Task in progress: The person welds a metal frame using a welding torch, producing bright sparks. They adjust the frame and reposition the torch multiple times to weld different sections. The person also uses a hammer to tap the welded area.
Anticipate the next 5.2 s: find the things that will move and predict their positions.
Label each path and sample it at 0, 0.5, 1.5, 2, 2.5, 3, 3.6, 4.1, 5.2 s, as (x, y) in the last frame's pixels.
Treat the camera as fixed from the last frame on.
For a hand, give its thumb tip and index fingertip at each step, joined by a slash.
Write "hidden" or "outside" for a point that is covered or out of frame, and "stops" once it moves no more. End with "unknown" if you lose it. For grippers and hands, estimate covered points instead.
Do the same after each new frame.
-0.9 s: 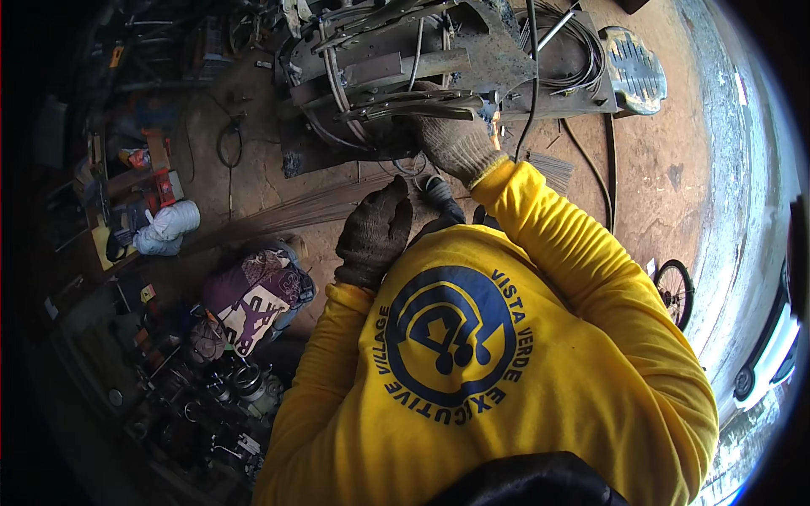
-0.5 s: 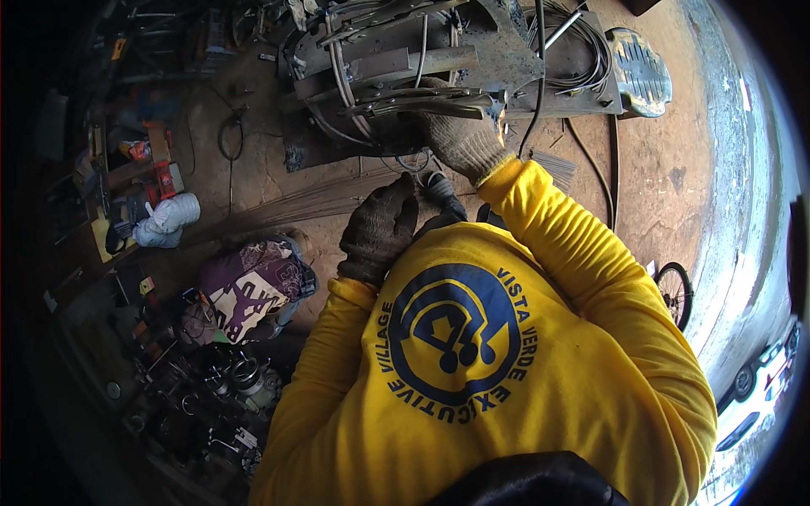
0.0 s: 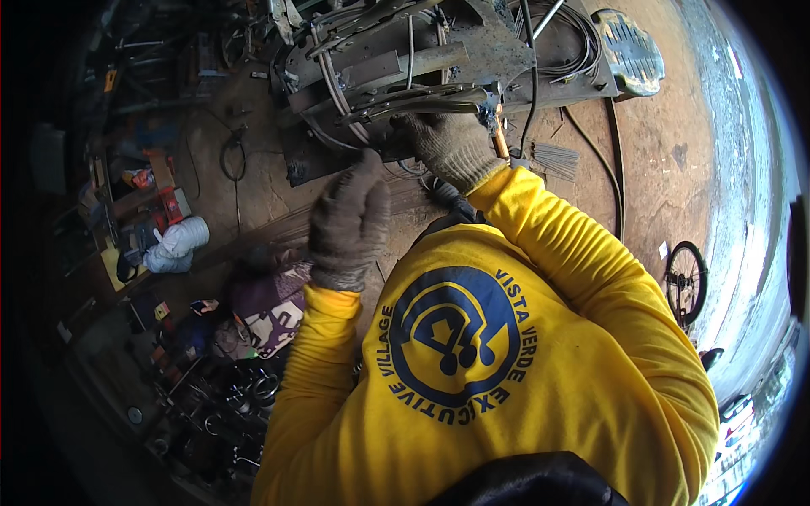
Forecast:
short thin metal rod: (411, 52) (408, 73) (402, 116) (400, 116) (394, 122) (394, 122) hidden hidden hidden
left hand: (381, 190)/(375, 157) (403, 69)/(435, 47) (407, 64)/(440, 51) (400, 64)/(435, 51) (385, 65)/(421, 56) (387, 71)/(421, 59) (371, 87)/(416, 75) (367, 89)/(407, 76) (387, 81)/(418, 64)
right hand: (398, 121)/(398, 108) (401, 109)/(403, 99) (396, 138)/(397, 139) (398, 138)/(397, 135) (535, 202)/(531, 192) (536, 206)/(533, 199) (551, 187)/(546, 185) (566, 171)/(559, 170) (514, 121)/(505, 113)

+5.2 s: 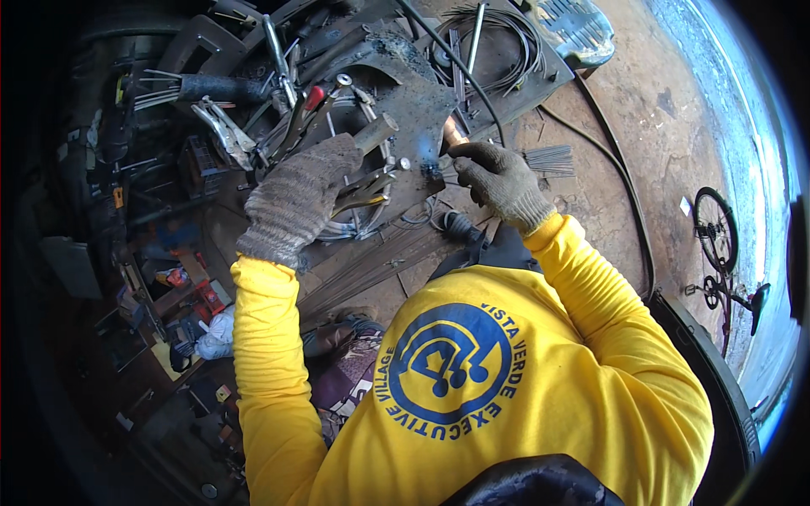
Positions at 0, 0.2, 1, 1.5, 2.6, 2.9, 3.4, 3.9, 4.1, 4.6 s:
short thin metal rod: hidden hidden hidden hidden hidden hidden hidden (435, 179) (450, 187) (455, 161)
left hand: (334, 179)/(354, 154) (331, 186)/(352, 160) (328, 190)/(350, 168) (337, 185)/(356, 162) (342, 178)/(357, 153) (347, 170)/(357, 149) (349, 151)/(359, 130) (416, 273)/(406, 236) (447, 240)/(432, 207) (432, 180)/(434, 149)
right hand: (460, 167)/(454, 160) (493, 151)/(489, 146) (491, 138)/(487, 138) (497, 145)/(495, 145) (477, 152)/(472, 152) (442, 150)/(439, 145) (368, 200)/(362, 189) (409, 221)/(410, 219) (422, 258)/(420, 242) (498, 202)/(499, 195)

